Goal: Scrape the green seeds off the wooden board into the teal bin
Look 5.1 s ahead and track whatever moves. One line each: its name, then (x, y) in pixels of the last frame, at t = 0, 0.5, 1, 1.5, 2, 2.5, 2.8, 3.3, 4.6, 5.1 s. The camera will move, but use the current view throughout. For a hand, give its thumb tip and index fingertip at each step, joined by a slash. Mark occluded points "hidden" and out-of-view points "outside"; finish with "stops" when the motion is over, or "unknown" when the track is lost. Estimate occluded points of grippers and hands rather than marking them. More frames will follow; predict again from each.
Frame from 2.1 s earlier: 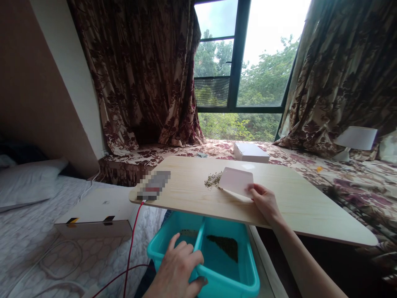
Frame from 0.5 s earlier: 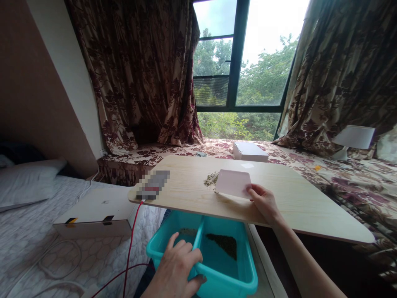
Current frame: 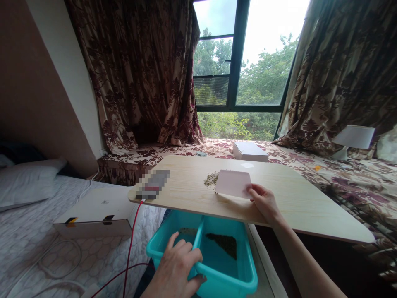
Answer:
teal two-compartment bin: (201, 250) (201, 249) (200, 250) (200, 249) (201, 249) (200, 249) (199, 249) (192, 246) stops
left hand: (197, 274)/(198, 268) (197, 275)/(198, 269) (197, 273)/(198, 268) (196, 275)/(198, 266) (196, 277)/(197, 268) (196, 275)/(196, 266) (195, 273)/(196, 266) (192, 266)/(193, 261) stops
right hand: (248, 187)/(244, 186) (246, 186)/(242, 185) (251, 187)/(247, 184) (250, 187)/(246, 185) (248, 187)/(244, 186) (247, 188)/(244, 186) (246, 188)/(242, 186) (243, 187)/(240, 187) (240, 189)/(237, 189) (244, 191)/(241, 190)

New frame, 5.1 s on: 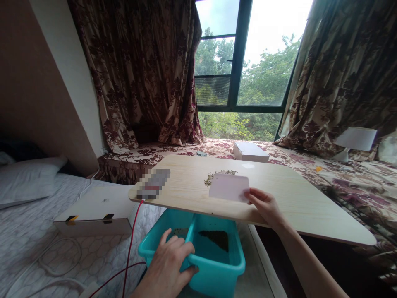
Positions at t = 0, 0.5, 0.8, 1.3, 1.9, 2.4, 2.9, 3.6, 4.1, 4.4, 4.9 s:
white plastic scraper: (229, 187) (240, 182) (240, 182) (240, 184) (239, 183) (240, 185) (239, 188) (236, 191) (234, 185) (235, 183) (234, 181)
left hand: (191, 265)/(193, 262) (195, 270)/(196, 266) (196, 272)/(195, 266) (195, 271)/(196, 265) (196, 270)/(196, 265) (196, 270)/(196, 265) (196, 269)/(196, 265) (193, 269)/(194, 259) (194, 264)/(193, 259) (194, 269)/(193, 259) (190, 273)/(192, 261)
right hand: (245, 192)/(242, 190) (253, 188)/(249, 185) (253, 188)/(249, 185) (254, 189)/(250, 185) (252, 188)/(249, 185) (255, 189)/(251, 186) (256, 190)/(251, 187) (252, 195)/(248, 195) (248, 189)/(244, 188) (247, 188)/(244, 187) (246, 185)/(243, 185)

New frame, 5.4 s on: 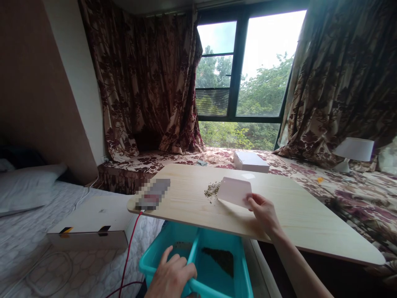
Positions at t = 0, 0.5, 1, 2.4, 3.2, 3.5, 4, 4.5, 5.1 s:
white plastic scraper: (235, 192) (231, 191) (228, 192) (223, 196) (222, 200) (216, 204) (243, 192) (241, 194) (231, 203)
teal two-compartment bin: (195, 262) (195, 262) (194, 262) (186, 262) (183, 259) (181, 258) (202, 267) (221, 270) (223, 269)
pile of green seeds: (212, 190) (210, 190) (208, 190) (207, 190) (224, 183) (221, 186) (216, 189) (216, 189) (217, 186)
left hand: (191, 292)/(191, 281) (194, 295)/(192, 282) (190, 292)/(191, 283) (185, 284)/(186, 279) (182, 278)/(184, 274) (181, 279)/(182, 276) (200, 297)/(198, 288) outside/(217, 286) outside/(220, 284)
right hand: (248, 196)/(244, 195) (243, 196)/(240, 196) (240, 196)/(236, 197) (237, 199)/(234, 200) (234, 204)/(231, 204) (234, 205)/(231, 203) (254, 198)/(252, 197) (253, 201)/(251, 200) (245, 211)/(243, 212)

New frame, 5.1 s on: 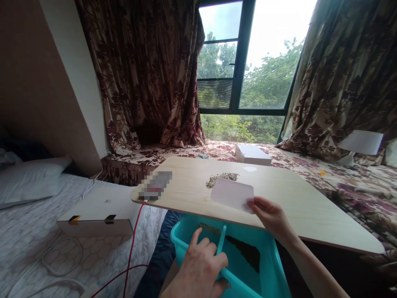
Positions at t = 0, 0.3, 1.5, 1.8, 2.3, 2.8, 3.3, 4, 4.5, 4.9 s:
white plastic scraper: (233, 195) (237, 187) (231, 186) (225, 190) (219, 190) (215, 208) (244, 179) (244, 186) (249, 188) (246, 191)
teal two-compartment bin: (225, 256) (225, 255) (222, 256) (221, 255) (221, 254) (213, 252) (200, 250) stops
pile of green seeds: (219, 178) (215, 181) (212, 182) (224, 176) (226, 177) (221, 180) stops
left hand: (227, 286)/(221, 269) (226, 287)/(221, 270) (224, 285)/(219, 269) (223, 283)/(218, 268) (223, 283)/(217, 268) (215, 277)/(211, 265) (199, 273)/(198, 266) (199, 271)/(198, 266) stops
right hand: (247, 202)/(244, 203) (249, 192)/(246, 192) (242, 191)/(240, 192) (239, 195)/(236, 197) (232, 196)/(230, 199) (232, 207)/(231, 209) (254, 185)/(252, 185) (255, 190)/(253, 190) (262, 193)/(259, 192) (261, 196)/(257, 195)

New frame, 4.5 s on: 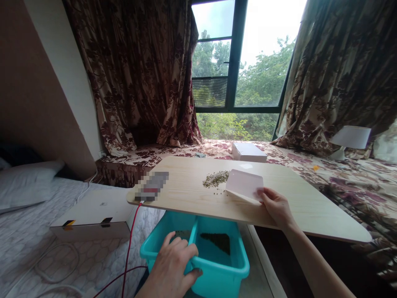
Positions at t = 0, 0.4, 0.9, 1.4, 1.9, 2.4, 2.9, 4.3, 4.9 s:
white plastic scraper: (244, 185) (242, 188) (238, 191) (239, 189) (232, 186) (230, 191) (238, 193) (235, 183) (227, 190)
teal two-compartment bin: (195, 248) (196, 248) (197, 248) (198, 248) (196, 247) (194, 247) (194, 247) (201, 251) (188, 244)
left hand: (195, 268)/(196, 263) (197, 268)/(197, 262) (197, 267)/(198, 262) (198, 268)/(198, 262) (196, 267)/(197, 262) (194, 264)/(195, 259) (194, 264)/(195, 258) (199, 275)/(199, 267) (190, 258)/(191, 256)
right hand: (258, 190)/(254, 189) (256, 192)/(253, 191) (252, 194)/(250, 195) (253, 193)/(251, 192) (246, 190)/(242, 190) (244, 194)/(241, 193) (253, 194)/(250, 193) (247, 186)/(244, 184) (241, 192)/(238, 192)

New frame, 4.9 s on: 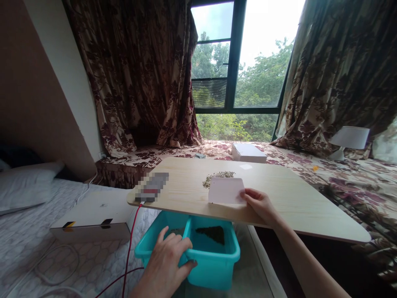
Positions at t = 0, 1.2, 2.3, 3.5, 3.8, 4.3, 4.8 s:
white plastic scraper: (226, 190) (232, 180) (234, 183) (237, 184) (236, 185) (238, 187) (245, 186)
teal two-compartment bin: (188, 244) (211, 255) (209, 254) (209, 252) (211, 252) (216, 248) (214, 248)
left hand: (190, 259)/(191, 256) (210, 279)/(207, 270) (209, 279)/(206, 270) (212, 287)/(206, 267) (213, 279)/(209, 267) (221, 281)/(216, 268) (222, 272)/(215, 258)
right hand: (241, 192)/(238, 192) (244, 185)/(242, 183) (247, 186)/(244, 185) (251, 188)/(248, 186) (250, 189)/(246, 187) (252, 191)/(248, 190) (254, 190)/(255, 191)

